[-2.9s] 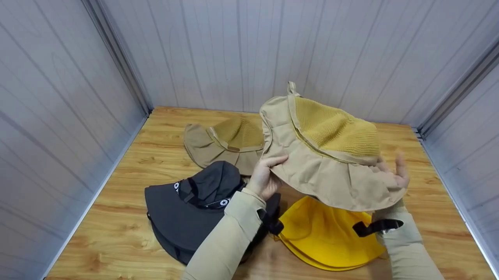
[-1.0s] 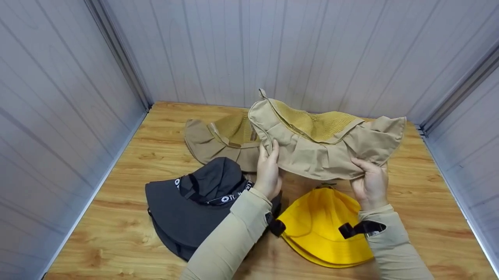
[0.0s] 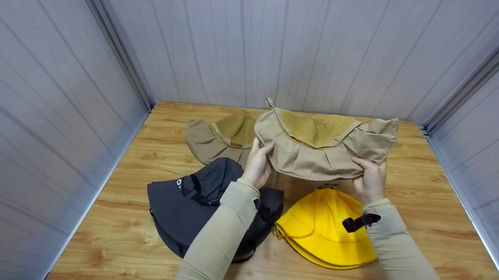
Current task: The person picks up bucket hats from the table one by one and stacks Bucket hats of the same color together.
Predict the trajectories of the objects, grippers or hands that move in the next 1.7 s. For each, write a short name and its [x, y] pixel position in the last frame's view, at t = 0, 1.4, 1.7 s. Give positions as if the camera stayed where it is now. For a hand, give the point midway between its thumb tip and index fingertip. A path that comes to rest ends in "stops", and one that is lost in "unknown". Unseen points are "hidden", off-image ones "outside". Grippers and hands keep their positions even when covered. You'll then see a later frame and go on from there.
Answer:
beige bucket hat with mustard knit crown: [321, 145] [305, 155] hidden
left hand: [268, 134] [256, 155] unknown
right hand: [357, 148] [343, 160] unknown

